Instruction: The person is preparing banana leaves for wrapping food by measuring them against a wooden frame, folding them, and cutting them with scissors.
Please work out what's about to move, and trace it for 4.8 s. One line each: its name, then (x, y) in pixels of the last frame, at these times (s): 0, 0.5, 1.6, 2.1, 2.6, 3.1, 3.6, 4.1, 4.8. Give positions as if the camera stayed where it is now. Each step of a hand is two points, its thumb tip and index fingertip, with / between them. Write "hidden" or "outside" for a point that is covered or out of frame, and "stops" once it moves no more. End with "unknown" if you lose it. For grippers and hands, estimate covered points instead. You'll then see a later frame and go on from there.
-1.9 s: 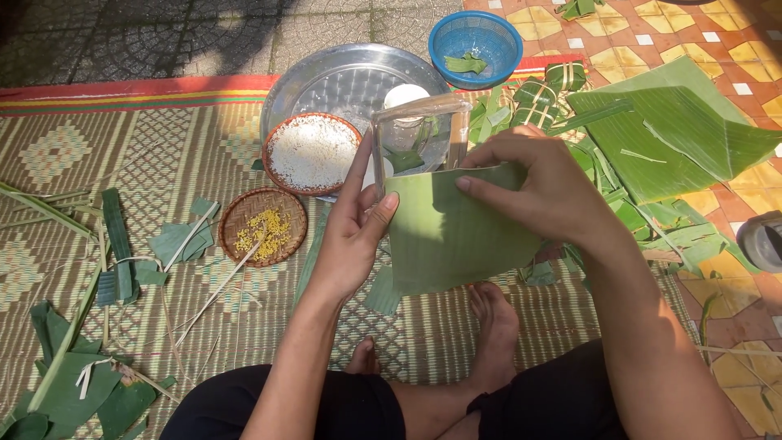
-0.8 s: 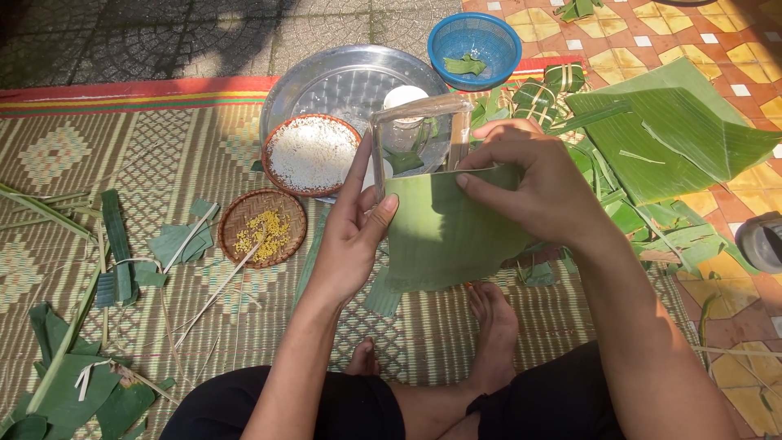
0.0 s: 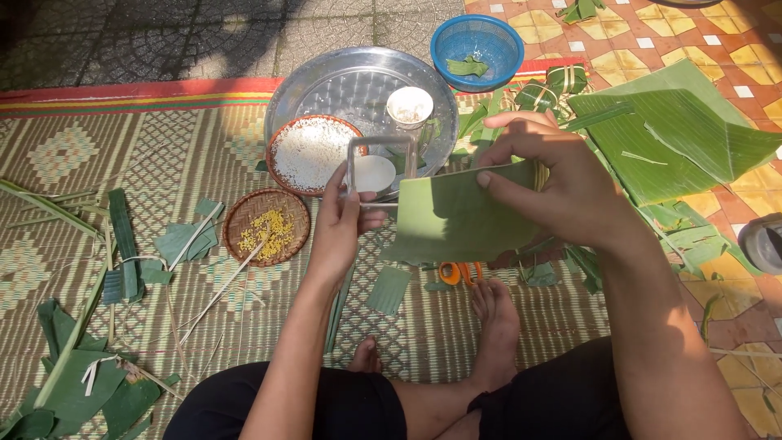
square wooden frame mold: (381, 171) (393, 246) hidden hidden hidden hidden hidden (422, 276) (422, 276)
banana leaf strip: (462, 216) (491, 206) (455, 229) (440, 239) (451, 271) (441, 230) (433, 208) (381, 191) (350, 163)
wider pale banana leaf piece: hidden hidden hidden hidden hidden hidden hidden (474, 176) (505, 175)
left hand: (353, 197)/(345, 165) (376, 262)/(368, 244) (452, 187)/(454, 191) (443, 193)/(454, 209) (423, 187)/(435, 206) (385, 132)/(398, 140) (399, 186)/(381, 172) (389, 182)/(356, 159) (335, 176)/(305, 157)
right hand: (488, 186)/(483, 178) (513, 162)/(511, 160) (481, 184)/(479, 174) (466, 198)/(483, 183) (473, 215)/(495, 166) (472, 202)/(480, 146) (487, 200)/(468, 182) (494, 197)/(473, 182) (538, 168)/(512, 159)

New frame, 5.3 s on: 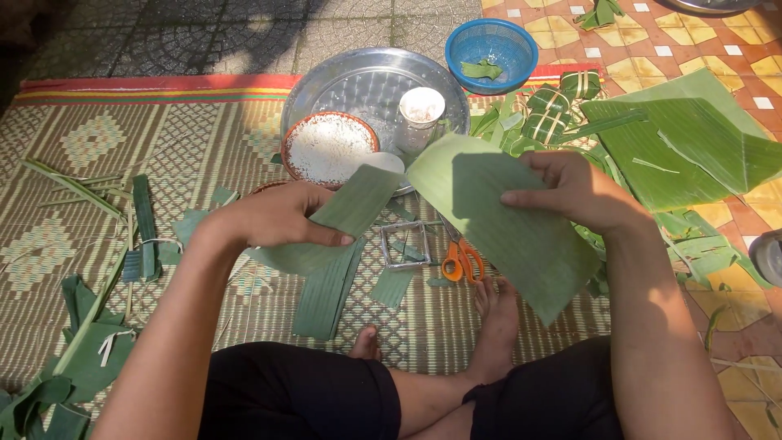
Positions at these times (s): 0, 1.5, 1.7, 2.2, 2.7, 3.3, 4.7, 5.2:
banana leaf strip: (336, 222) (349, 237) (376, 246) (374, 240) (394, 274) (397, 270) (400, 255) (392, 271)
wider pale banana leaf piece: (503, 222) (490, 216) (465, 271) (442, 234) hidden hidden hidden hidden
left hand: (338, 244)/(337, 231) (383, 210)/(386, 214) (411, 229)/(421, 228) (423, 195)/(419, 196) (420, 205)/(421, 208) (415, 203)/(418, 203) (406, 201)/(407, 200) (394, 198)/(394, 199)
right hand: (513, 203)/(501, 182) (523, 218)/(501, 182) (506, 239)/(470, 200) (449, 211)/(451, 197) (443, 193)/(455, 199) (437, 183)/(447, 192) (443, 189)/(446, 190) (456, 189)/(453, 186)

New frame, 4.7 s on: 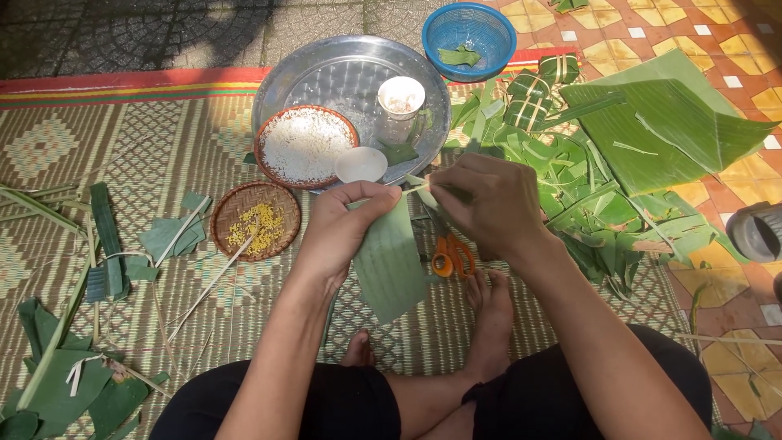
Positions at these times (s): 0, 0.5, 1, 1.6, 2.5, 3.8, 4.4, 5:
banana leaf strip: (389, 254) (381, 271) (387, 271) (347, 265) (348, 233) (386, 237) stops
orange-handled scissors: (448, 253) (448, 253) (448, 253) (448, 253) (461, 242) (473, 230) stops
left hand: (392, 198)/(393, 197) (379, 195)/(379, 196) (399, 211)/(400, 211) (346, 190)/(349, 189) (339, 176)/(353, 178) (393, 200)/(392, 199) (399, 208)/(395, 208) (400, 208)/(396, 209)
right hand: (430, 183)/(433, 184) (443, 182)/(441, 179) (446, 182)/(444, 177) (503, 171)/(504, 174) (467, 253)/(480, 241) (478, 262)/(464, 234) (466, 264)/(456, 239) (469, 264)/(462, 247)

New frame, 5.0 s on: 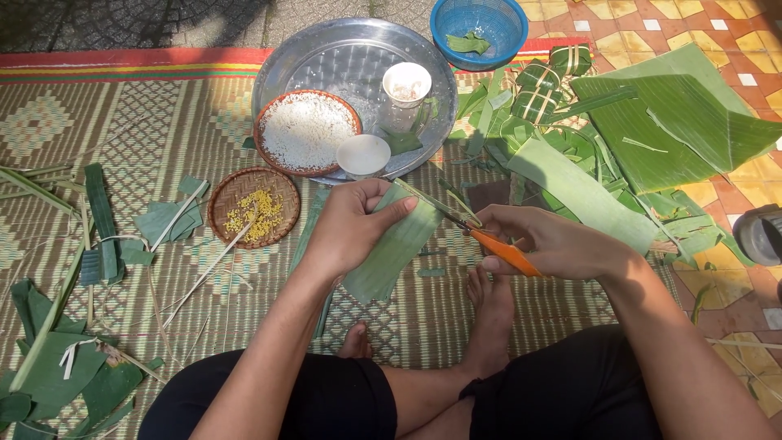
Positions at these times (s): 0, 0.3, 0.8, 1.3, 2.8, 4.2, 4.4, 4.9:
banana leaf strip: (392, 242) (392, 244) (392, 246) (392, 249) (354, 162) (334, 170) stops
orange-handled scissors: (486, 236) (486, 236) (484, 236) (483, 235) (522, 214) (457, 225) stops
left hand: (410, 207)/(405, 207) (409, 206)/(402, 206) (407, 205)/(401, 207) (408, 205)/(402, 209) (267, 132)/(316, 109) (331, 170)/(341, 137) (332, 171)/(339, 137) (332, 170)/(335, 137)
right hand: (480, 266)/(472, 248) (480, 261)/(471, 246) (480, 262)/(470, 242) (480, 260)/(470, 239) (504, 198)/(511, 209) (441, 226)/(429, 222) (438, 226)/(427, 224) (434, 228)/(430, 225)

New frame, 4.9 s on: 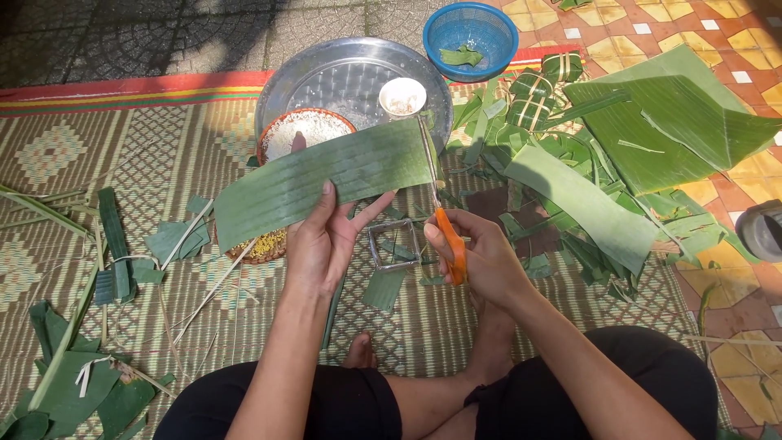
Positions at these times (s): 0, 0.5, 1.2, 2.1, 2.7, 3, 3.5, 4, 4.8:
square wooden frame mold: (393, 244) (393, 244) hidden (399, 238) (380, 162) (377, 146) (384, 131) (387, 148) (405, 174)
banana leaf strip: (324, 175) (324, 178) (374, 206) (539, 148) (517, 154) (471, 187) (417, 187) (402, 189) (416, 206)
orange-handled scissors: (446, 226) (461, 219) (499, 258) stops
left hand: (325, 177)/(327, 146) (326, 180)/(325, 147) (405, 244)/(413, 213) (386, 255)/(369, 238) (377, 198)/(357, 179) (381, 195)/(355, 172) (371, 179)/(347, 146) (366, 193)/(352, 158) (388, 206)/(373, 170)
right hand: (428, 230)/(425, 227) (442, 218)/(448, 218) (467, 209)/(467, 203) (558, 161)/(589, 178) (560, 169)/(562, 150) (514, 209)/(528, 199) (518, 262)/(486, 247) (422, 214)/(421, 226) (435, 205)/(449, 193)

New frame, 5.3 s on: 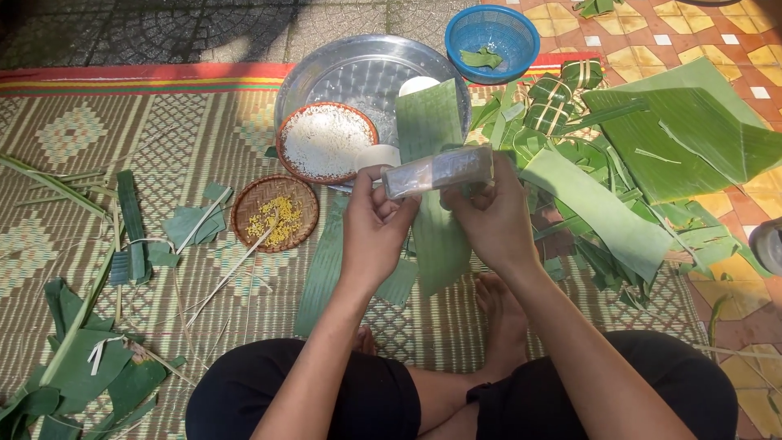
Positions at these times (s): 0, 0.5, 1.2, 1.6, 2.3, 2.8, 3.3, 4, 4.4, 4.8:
square wooden frame mold: (437, 174) (451, 169) (441, 173) (400, 149) (407, 243) stops
banana leaf strip: (435, 199) (439, 203) (425, 200) (419, 231) (441, 187) (434, 185) (433, 186) (436, 200) (381, 194) (370, 173)
left hand: (413, 199)/(397, 173) (423, 199)/(407, 184) (408, 195)/(391, 180) (386, 179)/(361, 173) (372, 174)/(413, 195) (454, 222)/(443, 206) (461, 223)/(442, 202) (462, 236)/(445, 207) (376, 227)/(379, 191) (384, 185)/(370, 159)
right hand: (444, 190)/(461, 161) (451, 181)/(458, 186) (448, 199)/(456, 176) (430, 241)/(435, 238) (460, 236)/(459, 240) (466, 221)/(462, 209) (469, 222)/(462, 217) (474, 206)/(475, 207) (506, 218)/(502, 218) (480, 203)/(489, 195)

